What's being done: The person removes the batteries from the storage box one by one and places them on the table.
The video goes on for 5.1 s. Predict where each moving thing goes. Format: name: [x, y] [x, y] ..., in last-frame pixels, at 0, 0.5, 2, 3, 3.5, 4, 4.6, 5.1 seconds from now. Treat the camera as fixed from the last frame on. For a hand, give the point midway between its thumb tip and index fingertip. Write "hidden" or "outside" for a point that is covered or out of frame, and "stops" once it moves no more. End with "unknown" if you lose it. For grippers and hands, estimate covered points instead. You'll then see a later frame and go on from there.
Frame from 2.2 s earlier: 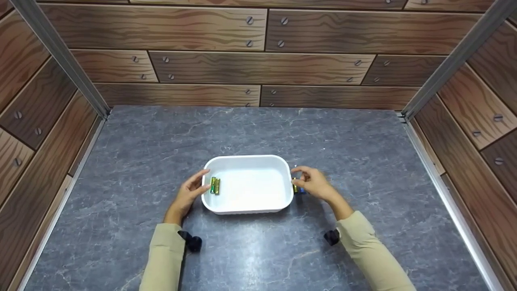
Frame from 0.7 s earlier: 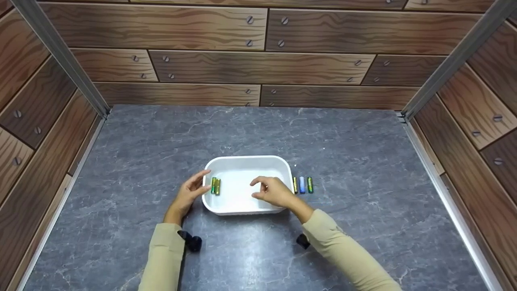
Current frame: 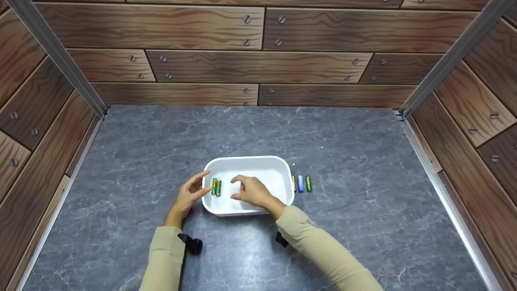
gold and dark green battery: [219, 188] [219, 188] [218, 189] [231, 184] [241, 184] [253, 181] [272, 180] [288, 182]
right hand: [240, 192] [227, 192] [227, 193] [238, 187] [247, 187] [259, 185] [277, 184] [294, 186]

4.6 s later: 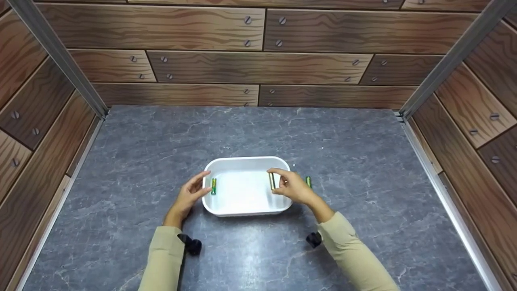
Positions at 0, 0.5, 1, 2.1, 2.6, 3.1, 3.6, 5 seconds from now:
gold and dark green battery: [272, 181] [289, 182] [302, 181] [318, 184] stops
right hand: [277, 185] [295, 186] [307, 186] [322, 187] [322, 187] [319, 183] [304, 182] [264, 193]

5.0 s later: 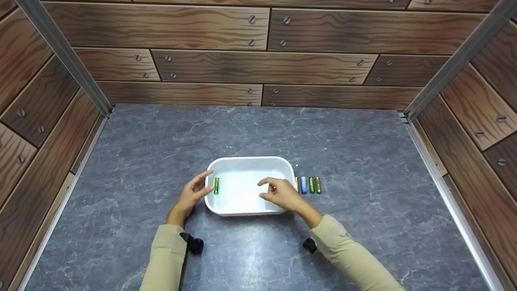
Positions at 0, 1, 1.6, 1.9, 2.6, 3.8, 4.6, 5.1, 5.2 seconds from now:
bright green and yellow battery: [217, 186] [217, 186] [217, 186] [217, 186] [217, 187] [222, 188] [230, 187] [238, 182] [240, 182]
right hand: [266, 193] [240, 193] [229, 190] [228, 189] [225, 190] [230, 191] [238, 190] [245, 186] [247, 186]

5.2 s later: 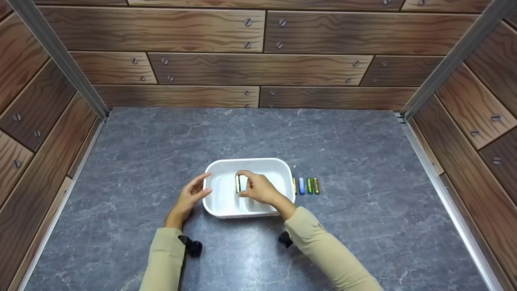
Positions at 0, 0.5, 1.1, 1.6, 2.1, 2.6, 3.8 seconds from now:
bright green and yellow battery: [238, 184] [246, 183] [259, 183] [274, 182] [286, 182] [298, 182] [320, 184]
right hand: [245, 187] [253, 187] [265, 187] [280, 186] [293, 187] [304, 186] [325, 187]

